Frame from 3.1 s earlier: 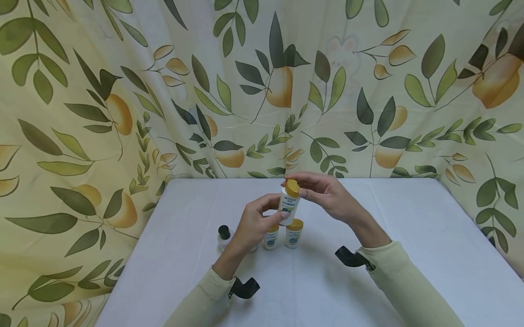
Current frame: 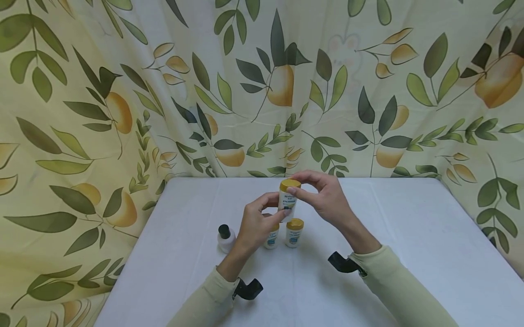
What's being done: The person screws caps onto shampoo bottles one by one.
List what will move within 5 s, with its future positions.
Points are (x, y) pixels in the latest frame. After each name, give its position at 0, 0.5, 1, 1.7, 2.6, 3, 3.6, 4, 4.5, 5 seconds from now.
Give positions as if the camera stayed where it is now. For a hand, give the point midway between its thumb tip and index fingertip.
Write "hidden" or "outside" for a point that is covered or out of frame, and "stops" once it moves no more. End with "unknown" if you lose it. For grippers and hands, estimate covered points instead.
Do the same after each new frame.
small white shampoo bottle: (287, 203) (286, 204) (287, 203) (299, 205) (313, 205) (317, 209) (318, 221) (317, 228) (316, 231) (316, 235)
yellow bottle cap: (290, 184) (289, 186) (290, 186) (302, 189) (317, 190) (321, 194) (321, 209) (321, 213) (320, 217) (319, 220)
left hand: (296, 203) (295, 205) (297, 204) (309, 200) (324, 196) (328, 201) (331, 216) (329, 221) (328, 225) (327, 227)
right hand: (298, 186) (297, 187) (297, 187) (309, 189) (324, 190) (328, 196) (328, 208) (327, 214) (327, 217) (326, 219)

